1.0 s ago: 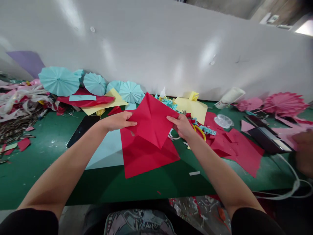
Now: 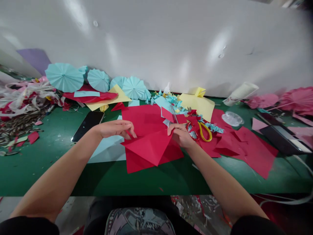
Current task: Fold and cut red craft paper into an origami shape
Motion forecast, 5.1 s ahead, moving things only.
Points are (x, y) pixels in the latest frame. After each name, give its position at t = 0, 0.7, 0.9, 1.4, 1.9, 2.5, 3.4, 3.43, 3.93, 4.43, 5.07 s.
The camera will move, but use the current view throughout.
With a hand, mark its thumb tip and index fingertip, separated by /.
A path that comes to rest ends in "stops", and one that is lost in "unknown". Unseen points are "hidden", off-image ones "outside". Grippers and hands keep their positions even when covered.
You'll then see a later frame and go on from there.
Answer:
creased red paper square: (151, 146) (149, 168) (149, 172) (148, 147) (151, 134) (156, 137) (152, 120) (153, 120) (151, 127) (150, 128) (151, 134)
left hand: (132, 126)/(133, 133) (150, 154)/(146, 157) (153, 159)/(146, 162) (140, 137)/(133, 140) (132, 126)/(134, 125) (139, 138)/(140, 132) (136, 123)/(126, 129) (136, 123)/(126, 129) (139, 124)/(126, 129) (138, 125)/(131, 131) (135, 128)/(133, 130)
right hand: (170, 131)/(170, 134) (153, 149)/(151, 151) (151, 156)/(152, 160) (164, 137)/(166, 141) (170, 126)/(169, 126) (172, 123)/(172, 122) (166, 125)/(169, 121) (166, 125)/(168, 122) (164, 129)/(165, 132) (164, 131)/(161, 130) (167, 130)/(168, 132)

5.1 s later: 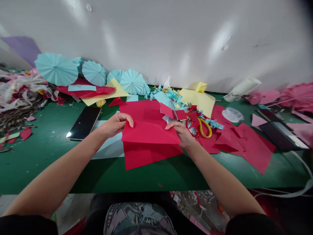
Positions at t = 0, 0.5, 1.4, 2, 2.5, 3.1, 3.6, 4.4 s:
creased red paper square: (150, 131) (145, 122) (147, 129) (146, 138) (143, 135) (146, 137) (148, 139) (151, 142)
left hand: (133, 124)/(131, 126) (130, 109)/(141, 117) (148, 131)/(146, 124) (145, 125)/(150, 124) (139, 122)/(142, 117) (142, 124)/(148, 123) (143, 124)/(148, 125) (144, 126)/(148, 125)
right hand: (167, 126)/(168, 128) (164, 129)/(160, 127) (148, 138)/(149, 131) (147, 145)/(146, 141) (145, 154)/(146, 133) (157, 140)/(146, 134) (157, 137)/(151, 130) (154, 135)/(158, 141)

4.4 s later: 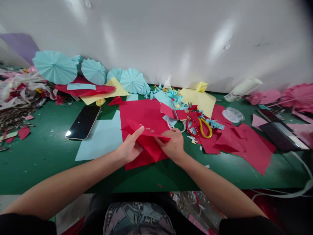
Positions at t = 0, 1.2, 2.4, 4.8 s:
creased red paper square: (151, 142) (150, 132) (144, 135) (147, 139)
left hand: (144, 126)/(148, 125) (143, 132)/(141, 127) (145, 126)/(146, 128) unknown
right hand: (154, 135)/(158, 141) (160, 129)/(156, 120) (152, 135)/(152, 133) (155, 133)/(155, 136)

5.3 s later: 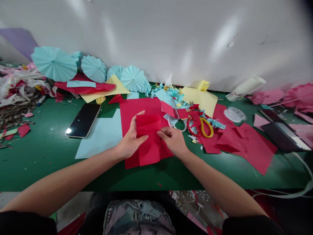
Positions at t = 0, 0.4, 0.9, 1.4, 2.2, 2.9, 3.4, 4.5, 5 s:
creased red paper square: (148, 139) (147, 140) (148, 141) (149, 154) (150, 152) (148, 153) (150, 153) (156, 137) (152, 136)
left hand: (151, 133)/(143, 112) (146, 125)/(147, 128) (149, 129)/(151, 123) (155, 147)/(159, 134) (155, 140)/(157, 144) (151, 142)/(154, 133) (152, 136)/(145, 143) (150, 133)/(136, 137) (148, 134)/(138, 133)
right hand: (157, 132)/(157, 134) (157, 131)/(158, 134) (156, 133)/(158, 130) (155, 133)/(158, 137) (158, 132)/(160, 135) (157, 132)/(157, 134) (157, 131)/(159, 134) (168, 121)/(167, 121) (163, 124)/(162, 125)

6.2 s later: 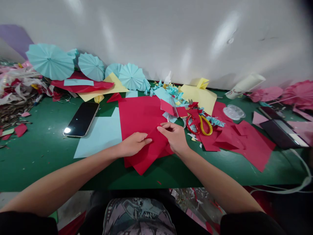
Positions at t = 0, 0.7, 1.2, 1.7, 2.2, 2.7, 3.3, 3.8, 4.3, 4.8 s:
creased red paper square: (149, 148) (149, 148) (148, 148) (147, 147) (149, 135) (148, 136) (147, 140) (148, 142) (148, 143) (148, 145)
left hand: (152, 138)/(142, 143) (152, 139)/(144, 144) (151, 138)/(144, 144) (150, 136)/(142, 142) (145, 128)/(139, 135) (145, 126)/(142, 135) (144, 124)/(141, 134) (146, 126)/(138, 135) (146, 128)/(138, 137) (147, 131)/(138, 138)
right hand: (158, 127)/(160, 129) (157, 127)/(161, 129) (158, 127)/(162, 130) (160, 125)/(164, 124) (151, 132)/(153, 127) (155, 128)/(160, 133) (154, 130)/(157, 135) (156, 127)/(163, 137) (154, 129)/(158, 135) (158, 127)/(161, 127)

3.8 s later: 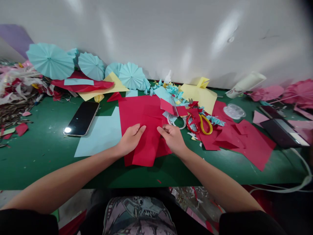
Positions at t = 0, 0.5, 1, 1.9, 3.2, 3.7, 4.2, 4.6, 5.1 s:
creased red paper square: (148, 141) (148, 142) (148, 144) (148, 144) (148, 142) (148, 140) (149, 133) stops
left hand: (145, 125)/(138, 134) (146, 127)/(138, 136) (147, 130)/(138, 137) (147, 128)/(137, 137) (146, 128)/(136, 136) (143, 124)/(135, 133) (147, 126)/(140, 134) (150, 131)/(139, 139) (148, 128)/(136, 137)
right hand: (156, 126)/(163, 136) (154, 128)/(158, 134) (158, 126)/(161, 126) (154, 130)/(160, 121) (149, 134)/(153, 136) (151, 131)/(163, 138) (151, 132)/(163, 139) (150, 133)/(161, 140) (152, 131)/(157, 141)

